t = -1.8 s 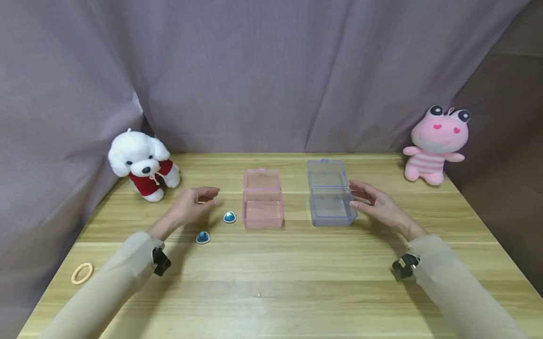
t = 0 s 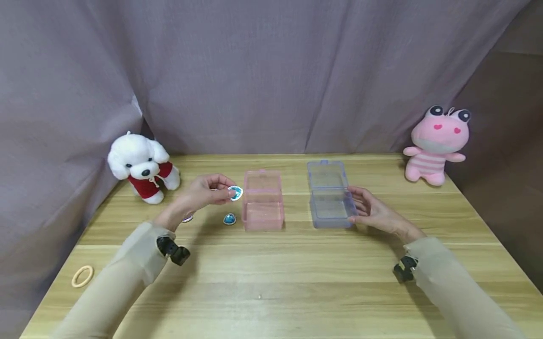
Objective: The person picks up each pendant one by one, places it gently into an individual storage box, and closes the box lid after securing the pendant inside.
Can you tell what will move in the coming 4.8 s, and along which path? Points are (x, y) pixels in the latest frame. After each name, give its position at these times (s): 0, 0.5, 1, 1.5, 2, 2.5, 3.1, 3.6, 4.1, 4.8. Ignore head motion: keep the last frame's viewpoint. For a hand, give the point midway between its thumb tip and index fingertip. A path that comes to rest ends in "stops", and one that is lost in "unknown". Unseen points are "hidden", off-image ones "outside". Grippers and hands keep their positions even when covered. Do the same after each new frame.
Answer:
blue heart pendant: (235, 193) (305, 189) (340, 202) (345, 210) (345, 218) stops
left hand: (244, 192) (313, 188) (348, 199) (350, 208) (350, 214) (346, 215) (347, 210) (287, 188) (237, 207) (240, 219)

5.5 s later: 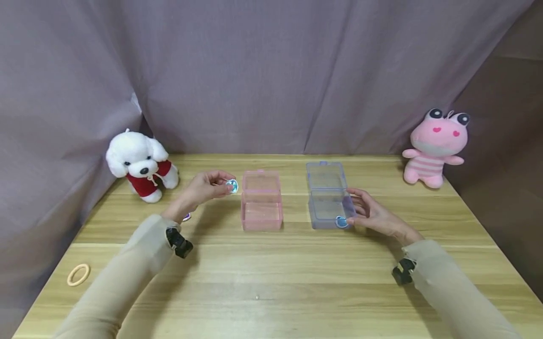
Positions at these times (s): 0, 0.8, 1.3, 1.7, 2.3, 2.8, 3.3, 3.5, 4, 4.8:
blue heart pendant: (232, 186) (317, 189) (337, 197) (342, 200) (343, 204) (343, 211) stops
left hand: (243, 185) (322, 188) (343, 196) (348, 201) (348, 205) (347, 207) (343, 207) (342, 207) (342, 205) (277, 187)
right hand: (355, 205) (356, 205) (355, 204) (355, 204) (355, 204) (356, 205) (356, 205) (356, 204) (356, 204) (364, 195)

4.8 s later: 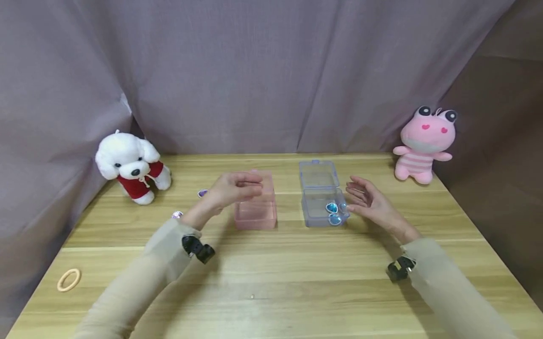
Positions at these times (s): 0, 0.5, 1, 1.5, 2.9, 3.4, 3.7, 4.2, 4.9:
purple heart pendant: (177, 215) (177, 215) (177, 215) (177, 217) (258, 201) (266, 210) (267, 216) (268, 221) (267, 221)
left hand: (270, 186) (194, 196) (184, 208) (189, 212) (265, 199) (273, 209) (275, 214) (272, 216) (239, 184)
right hand: (356, 192) (299, 198) (282, 205) stops

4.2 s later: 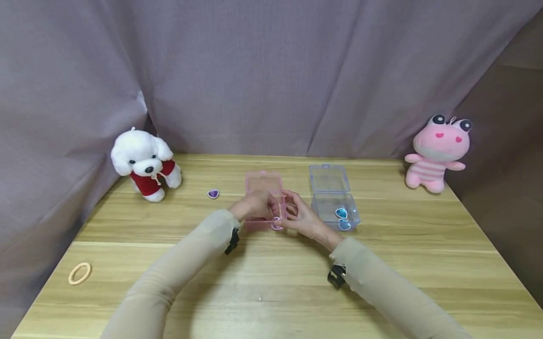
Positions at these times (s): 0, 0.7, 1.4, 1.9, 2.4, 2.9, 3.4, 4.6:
purple heart pendant: (214, 194) (214, 194) (215, 195) (218, 192) (243, 184) (266, 197) (273, 202) (277, 210)
left hand: (282, 219) (250, 185) (226, 195) (228, 190) (253, 184) (273, 195) (281, 201) (283, 208)

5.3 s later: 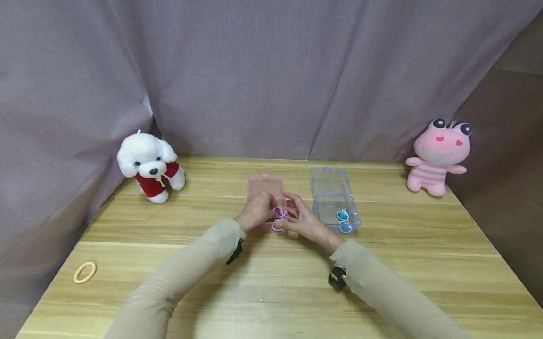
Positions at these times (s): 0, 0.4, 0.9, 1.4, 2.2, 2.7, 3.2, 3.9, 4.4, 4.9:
left hand: (286, 212) (285, 210) (284, 207) (255, 177) (258, 174) (256, 188) (256, 174) (259, 201) stops

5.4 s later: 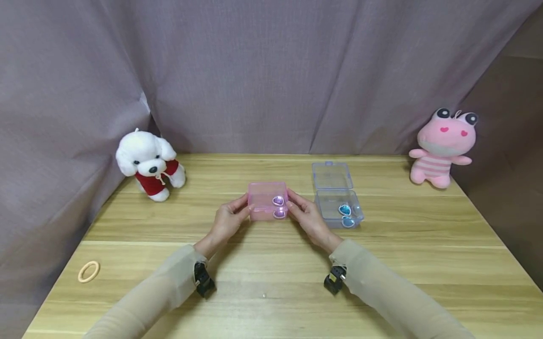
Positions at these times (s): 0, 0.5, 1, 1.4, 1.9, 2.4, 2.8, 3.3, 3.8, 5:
left hand: (261, 200) (261, 201) (260, 200) (270, 170) (319, 166) (322, 168) (329, 162) (330, 187) (329, 199) (328, 204)
right hand: (296, 196) (296, 197) (296, 197) (334, 180) (370, 201) (365, 207) (364, 207) (365, 205) (368, 200) (364, 201)

